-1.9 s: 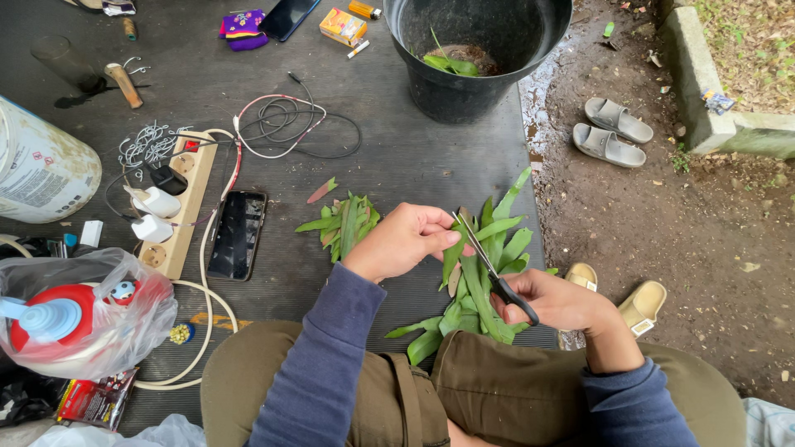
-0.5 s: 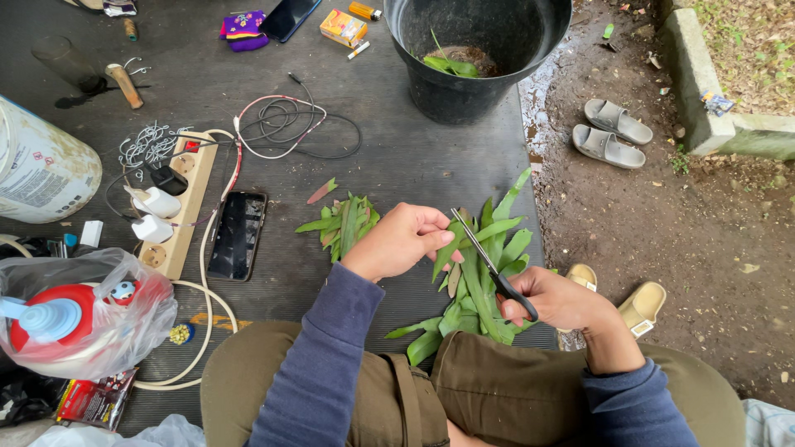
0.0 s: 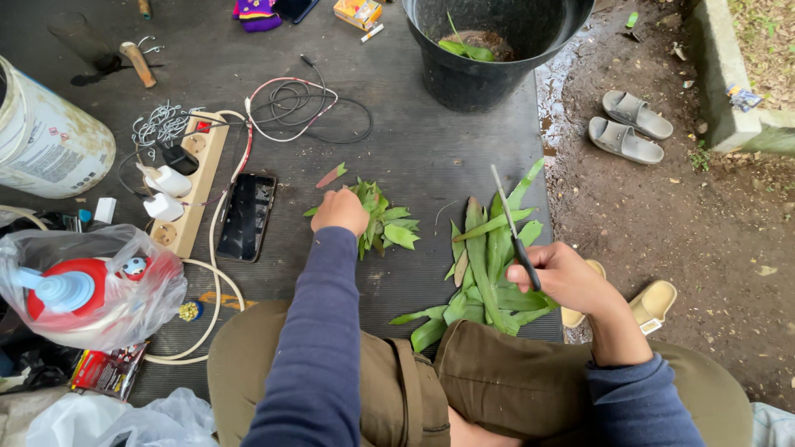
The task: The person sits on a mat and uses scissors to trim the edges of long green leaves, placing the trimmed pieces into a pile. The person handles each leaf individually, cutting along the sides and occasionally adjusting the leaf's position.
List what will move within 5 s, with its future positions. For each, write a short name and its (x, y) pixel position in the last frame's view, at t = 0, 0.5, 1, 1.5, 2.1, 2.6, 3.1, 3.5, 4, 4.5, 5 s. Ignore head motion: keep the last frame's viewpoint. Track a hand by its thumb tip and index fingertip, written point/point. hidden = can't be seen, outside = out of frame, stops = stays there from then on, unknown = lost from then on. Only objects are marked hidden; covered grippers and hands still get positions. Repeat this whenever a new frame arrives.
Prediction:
black-handled scissors: (517, 238) (602, 197) (535, 223) (546, 213) (503, 242) (493, 257) stops
narrow green leaf: (494, 223) (519, 217) (551, 224) (574, 251) (456, 192) (440, 193) (445, 197) (443, 197) (442, 197) (443, 189) (453, 192)
left hand: (355, 211)/(348, 200) (474, 238)/(469, 227) (473, 230)/(487, 227) (497, 266)/(496, 259) (445, 204)/(450, 194) (446, 201)/(449, 194) (451, 207)/(454, 204) (451, 207)/(454, 204) (453, 205)/(450, 194) (456, 206)/(438, 192) (457, 199)/(461, 197)
right hand: (509, 273)/(527, 288) (568, 215)/(561, 243) (523, 243)/(521, 222) (508, 237)/(508, 245) (490, 275)/(514, 268) (487, 291)/(513, 296) (490, 294)/(515, 300) (492, 291)/(522, 300) (490, 288)/(529, 297) (489, 286)/(504, 287) (488, 287)/(503, 294)

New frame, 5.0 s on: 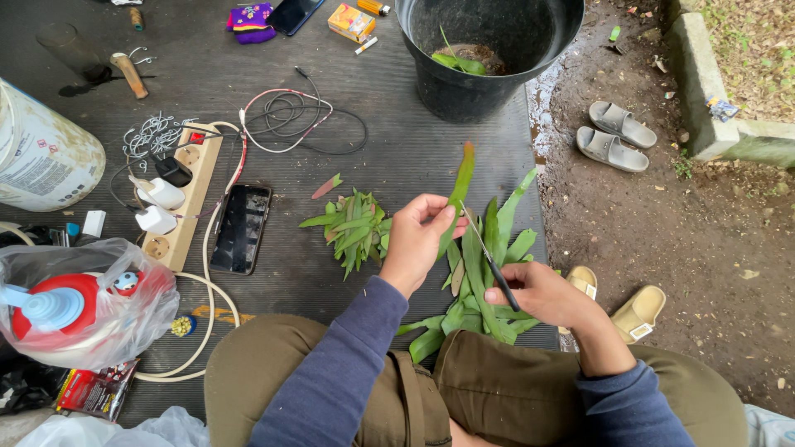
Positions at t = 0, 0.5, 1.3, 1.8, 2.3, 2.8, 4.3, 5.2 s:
black-handled scissors: (491, 261) (491, 261) (492, 261) (491, 271) (493, 273) (493, 271) (550, 221) (547, 221)
narrow green leaf: (456, 202) (456, 202) (455, 202) (439, 238) (441, 255) (436, 255) hidden hidden
left hand: (452, 207)/(457, 205) (452, 208)/(456, 205) (453, 205)/(456, 200) (448, 221)/(457, 207) (457, 235)/(462, 225) (454, 234)/(459, 229) (446, 251)/(456, 242) (453, 241)/(451, 229)
right hand: (485, 295)/(500, 301) (486, 295)/(509, 304) (488, 296)/(511, 307) (494, 309)/(504, 313) (497, 315)/(507, 316) (497, 309)/(505, 312) (527, 243)/(535, 263) (524, 242)/(526, 260)

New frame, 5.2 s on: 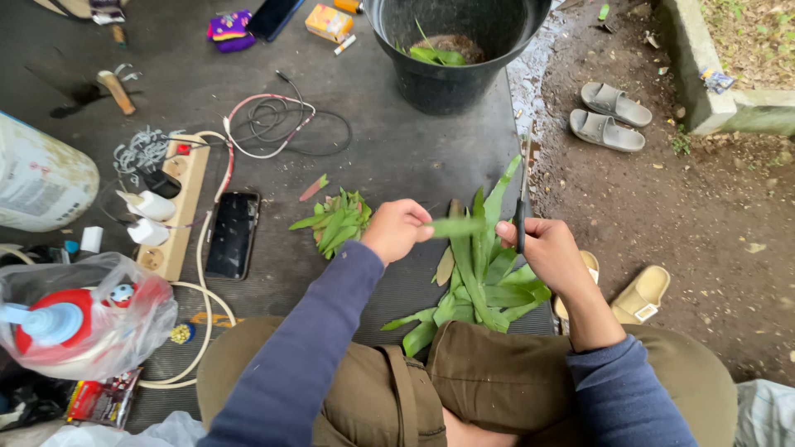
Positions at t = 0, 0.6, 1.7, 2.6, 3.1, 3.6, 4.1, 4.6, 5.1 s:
black-handled scissors: (522, 205) (500, 225) (522, 211) (484, 224) (519, 201) (530, 198) (514, 205) (511, 207) (523, 209)
small pointed green leaf piece: (455, 227) (426, 211) hidden hidden hidden hidden hidden hidden hidden
small tan leaf: (445, 264) (445, 264) (445, 258) (443, 252) (387, 245) (337, 239) stops
small reddish-tipped leaf: hidden hidden hidden hidden (440, 258) (447, 254) (453, 217) (473, 236) (467, 217)
left hand: (433, 231)/(431, 219) (426, 234)/(427, 215) (447, 267)/(432, 251) (440, 236)/(438, 214) (346, 218)/(352, 204) (441, 260)/(437, 246) (446, 256)/(447, 239) (465, 266)/(474, 237) (455, 246)/(454, 217)
right hand: (500, 227)/(505, 245) (480, 242)/(490, 248) (501, 218)/(511, 223) (455, 258)/(458, 257) (486, 225)/(487, 226) (495, 220)/(496, 221) (481, 227)/(480, 224) (479, 231)/(485, 232) (495, 225)/(505, 231)

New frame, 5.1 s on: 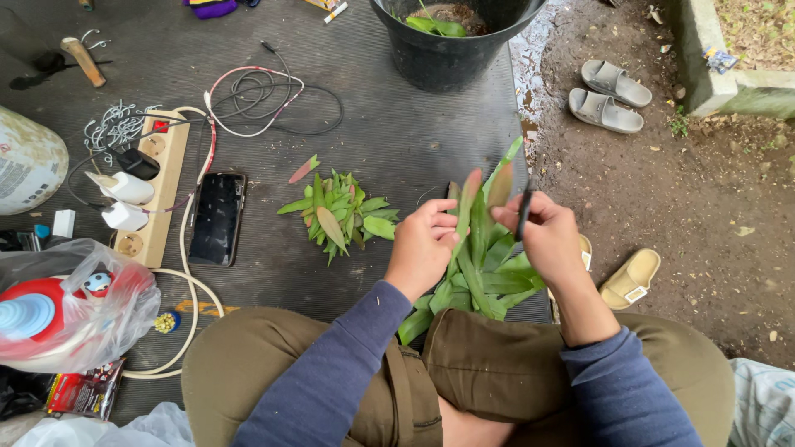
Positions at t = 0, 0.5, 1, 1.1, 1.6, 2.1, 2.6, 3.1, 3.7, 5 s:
black-handled scissors: (527, 196) (499, 211) (525, 198) (533, 191) (613, 167) (570, 169) (512, 191) (520, 193) (566, 177) (520, 214)
small reddish-tipped leaf: (468, 205) (472, 211) (358, 188) (339, 190) (331, 211) stops
long broad green leaf: (457, 236) (457, 236) (457, 236) (457, 236) (461, 239) (445, 207) (429, 202) (412, 181) (438, 194) (449, 205)
left hand: (454, 236)/(454, 204) (460, 228)/(465, 209) (361, 183)/(346, 207) (343, 179)/(328, 201) (447, 232)/(437, 211) (432, 206)/(432, 199) (421, 212)/(423, 199) (403, 186)/(402, 176) (392, 190)/(378, 188) (450, 211)/(449, 208)
right hand: (497, 214)/(507, 220) (473, 235)/(485, 237) (497, 215)/(506, 217) (501, 208)/(510, 215) (558, 178)/(557, 185) (526, 189)/(522, 191) (480, 222)/(475, 214) (489, 208)/(485, 205) (521, 213)/(518, 205) (491, 238)/(499, 227)

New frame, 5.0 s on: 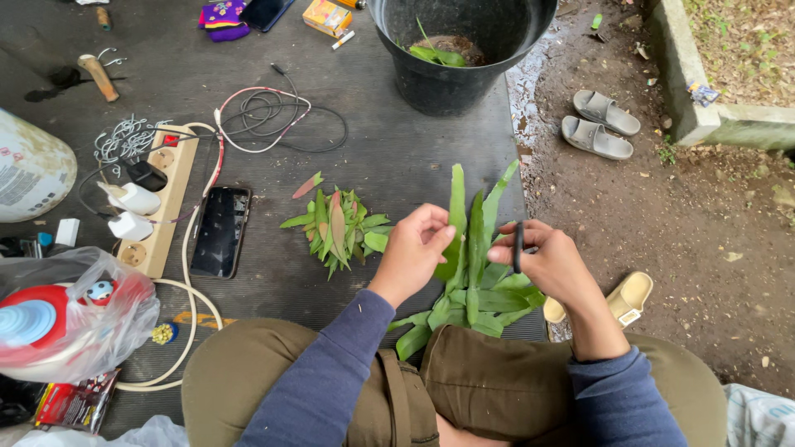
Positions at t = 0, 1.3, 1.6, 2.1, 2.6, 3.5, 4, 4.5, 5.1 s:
black-handled scissors: (519, 233) (478, 257) stops
long broad green leaf: (455, 223) (419, 216) (422, 214) (421, 215) (423, 215) (416, 206) (422, 206) (423, 215) (421, 233)
left hand: (452, 229)/(451, 227) (425, 214)/(427, 211) (427, 214)/(430, 212) (428, 216)/(431, 213) (428, 216)/(431, 214) (421, 208)/(419, 200) (428, 210)/(437, 208) (431, 212)/(436, 216) (432, 214)/(438, 219)
right hand: (491, 256)/(499, 245) (477, 296)/(498, 293) (475, 295)/(497, 296) (476, 296)/(499, 296) (477, 294)/(501, 296) (472, 299)/(487, 285) (477, 295)/(497, 291) stops

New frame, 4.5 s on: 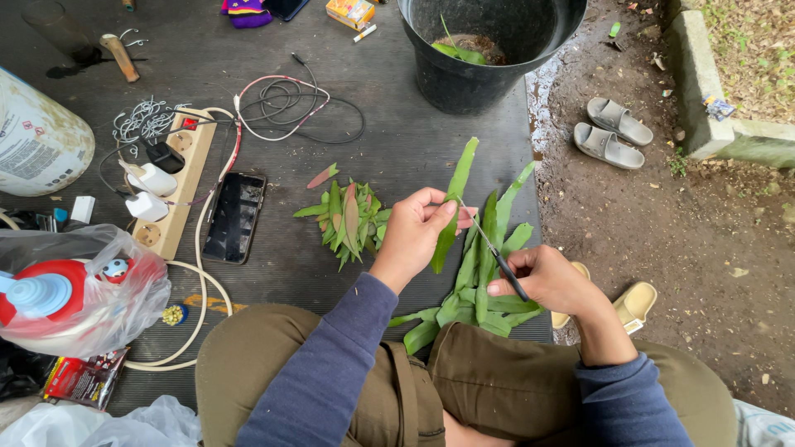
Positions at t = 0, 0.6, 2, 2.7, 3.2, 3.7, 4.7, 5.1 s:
black-handled scissors: (494, 251) (496, 252) (497, 262) (496, 260) (504, 244) (506, 227) (501, 240) (493, 248)
long broad green leaf: (452, 204) (449, 221) (441, 260) (439, 264) (357, 253) (470, 263) (402, 143) (448, 184)
left hand: (453, 203)/(457, 208) (454, 205)/(459, 211) (458, 229)/(466, 222) (458, 230)/(465, 226) (366, 209)/(369, 194) (472, 207)/(472, 201) (400, 161)/(404, 149) (442, 193)/(442, 187)
right hand: (491, 290)/(508, 291) (493, 289)/(511, 291) (502, 306)/(514, 303) (502, 301)/(522, 307) (499, 279)/(517, 286) (480, 256)/(477, 248) (495, 276)/(511, 275) (493, 289)/(512, 287)

